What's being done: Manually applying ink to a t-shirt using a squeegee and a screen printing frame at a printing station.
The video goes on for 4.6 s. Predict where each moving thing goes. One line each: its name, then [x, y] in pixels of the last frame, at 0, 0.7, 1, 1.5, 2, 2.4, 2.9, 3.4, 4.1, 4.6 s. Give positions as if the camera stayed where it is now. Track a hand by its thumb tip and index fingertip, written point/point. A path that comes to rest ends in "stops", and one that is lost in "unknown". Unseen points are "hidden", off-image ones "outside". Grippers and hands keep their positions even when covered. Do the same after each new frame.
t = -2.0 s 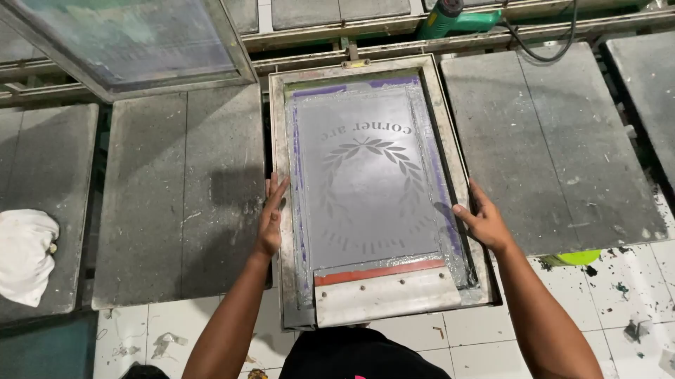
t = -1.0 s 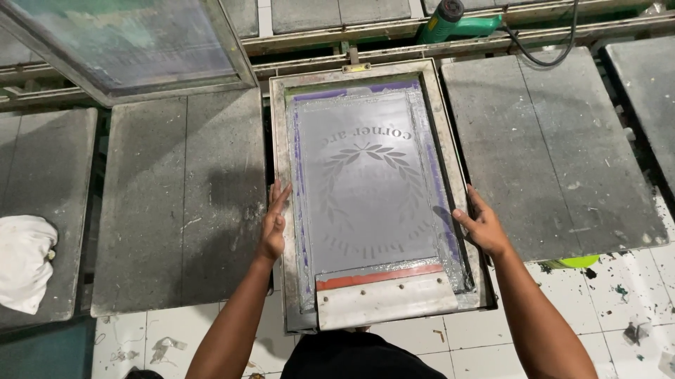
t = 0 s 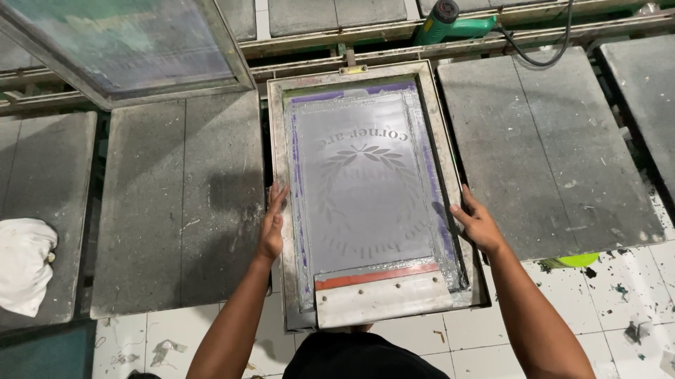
left hand: [276, 213]/[287, 185] [276, 212]/[287, 186] [284, 209]/[285, 186] [289, 208]/[282, 185] [298, 210]/[284, 187] [312, 205]/[287, 185] [311, 152]/[284, 134] stops
right hand: [453, 205]/[466, 186] [451, 203]/[464, 187] [450, 200]/[463, 186] [452, 200]/[462, 180] [451, 200]/[456, 182] [442, 195]/[453, 169] [423, 135]/[438, 109] [424, 132]/[439, 105] [420, 107]/[437, 86] [406, 94]/[423, 80]

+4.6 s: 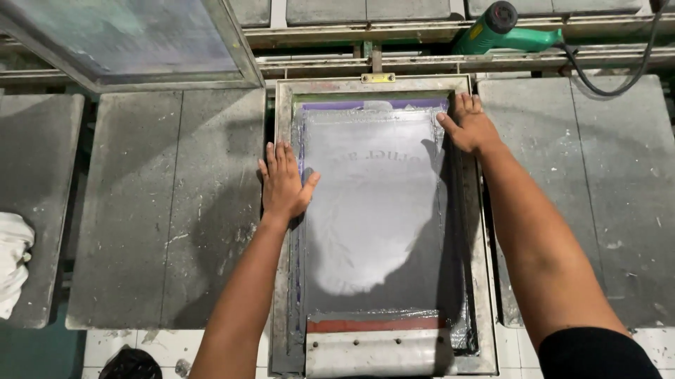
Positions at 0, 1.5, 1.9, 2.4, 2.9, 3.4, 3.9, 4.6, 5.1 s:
left hand: [321, 174]/[288, 146] [308, 319]/[279, 272] [308, 317]/[280, 275] [314, 316]/[288, 278] [317, 316]/[289, 278] [314, 323]/[287, 279] [314, 287]/[288, 245] [314, 268]/[286, 232] [314, 279]/[294, 247]
right hand: [436, 116]/[459, 97] [487, 359]/[490, 334] outside outside [367, 362]/[365, 359] outside/[343, 378] outside/[398, 377] outside outside

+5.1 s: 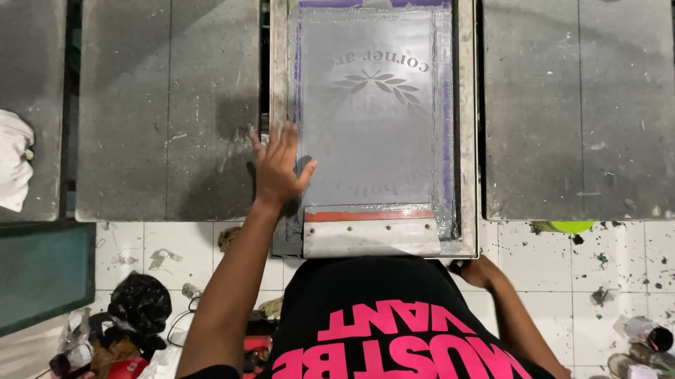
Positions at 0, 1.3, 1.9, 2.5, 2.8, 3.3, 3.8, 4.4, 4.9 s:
metal squeegee with red blade: [370, 233] [376, 231] [376, 205] [375, 206] [373, 213] [373, 211] [367, 210] [365, 187] [366, 158]
left hand: [316, 163]/[298, 130] [324, 245]/[331, 236] [341, 217]/[333, 206] [333, 215]/[329, 202] [334, 224]/[329, 208] [330, 223]/[329, 206] [330, 218]/[335, 197] [333, 194]/[336, 174] [332, 163]/[336, 141]
right hand: [457, 276]/[461, 274] [425, 250]/[420, 236] [419, 208]/[420, 204] [418, 213]/[423, 208] [409, 222]/[418, 212] [413, 215]/[420, 213] [407, 223]/[404, 201] [407, 195]/[406, 177] [404, 168]/[405, 147]

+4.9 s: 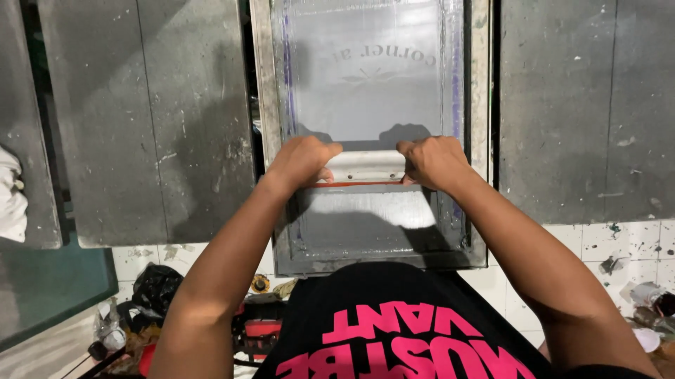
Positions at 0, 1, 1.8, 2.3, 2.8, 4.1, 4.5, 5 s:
metal squeegee with red blade: [367, 168] [365, 62] [363, 5] [369, 26] [369, 54] [370, 16] [370, 8] [371, 33]
left hand: [331, 182]/[333, 157] [329, 78]/[336, 51] [309, 10]/outside [320, 27]/[318, 33] [325, 48]/[329, 46] [318, 17]/[324, 30] [320, 5]/[327, 22] [320, 41]/[323, 51]
right hand: [408, 183]/[408, 158] [405, 78]/[410, 54] [403, 14]/outside [410, 25]/[412, 19] [409, 52]/[406, 45] [412, 17]/[412, 16] [408, 16]/[413, 11] [416, 34]/[417, 38]

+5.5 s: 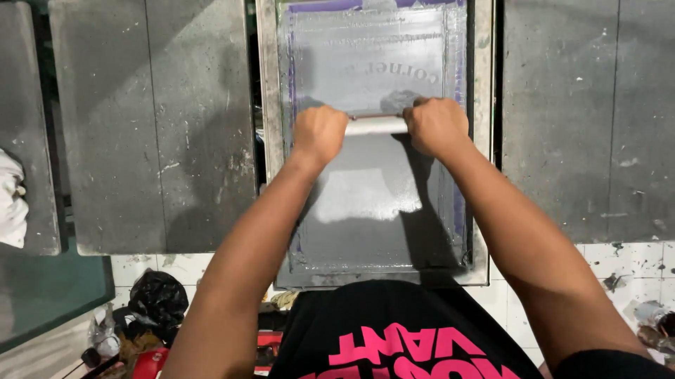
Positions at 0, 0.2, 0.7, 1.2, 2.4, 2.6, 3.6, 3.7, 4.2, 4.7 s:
metal squeegee with red blade: [377, 124] [377, 159] [377, 242] [377, 258] [373, 244] [372, 236] [372, 231] [372, 221] [371, 159] [372, 77]
left hand: [327, 128]/[331, 134] [331, 162]/[333, 170] [341, 245]/[347, 236] [342, 258]/[339, 266] [338, 260]/[335, 241] [338, 253]/[334, 232] [337, 247]/[330, 225] [337, 240]/[331, 217] [337, 177]/[333, 153] [335, 95]/[334, 69]
right hand: [419, 126]/[416, 125] [416, 158]/[410, 154] [417, 245]/[409, 234] [418, 256]/[414, 254] [411, 252]/[416, 240] [410, 244]/[413, 232] [406, 243]/[411, 227] [406, 234]/[412, 219] [404, 169]/[412, 157] [409, 85]/[413, 71]

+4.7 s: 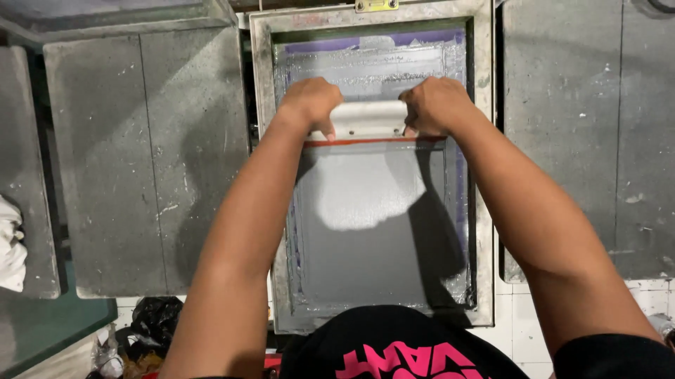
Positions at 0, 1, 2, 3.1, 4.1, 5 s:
metal squeegee with red blade: [370, 122] [371, 95] [372, 77] [374, 65] [374, 93] [376, 220]
left hand: [333, 141]/[332, 115] [326, 97]/[328, 102] [322, 76]/[327, 92] [328, 71]/[330, 78] [330, 91]/[333, 103] [338, 222]/[344, 210]
right hand: [407, 129]/[412, 115] [410, 94]/[411, 89] [417, 79]/[416, 79] [414, 73]/[417, 70] [415, 94]/[413, 87] [411, 221]/[408, 211]

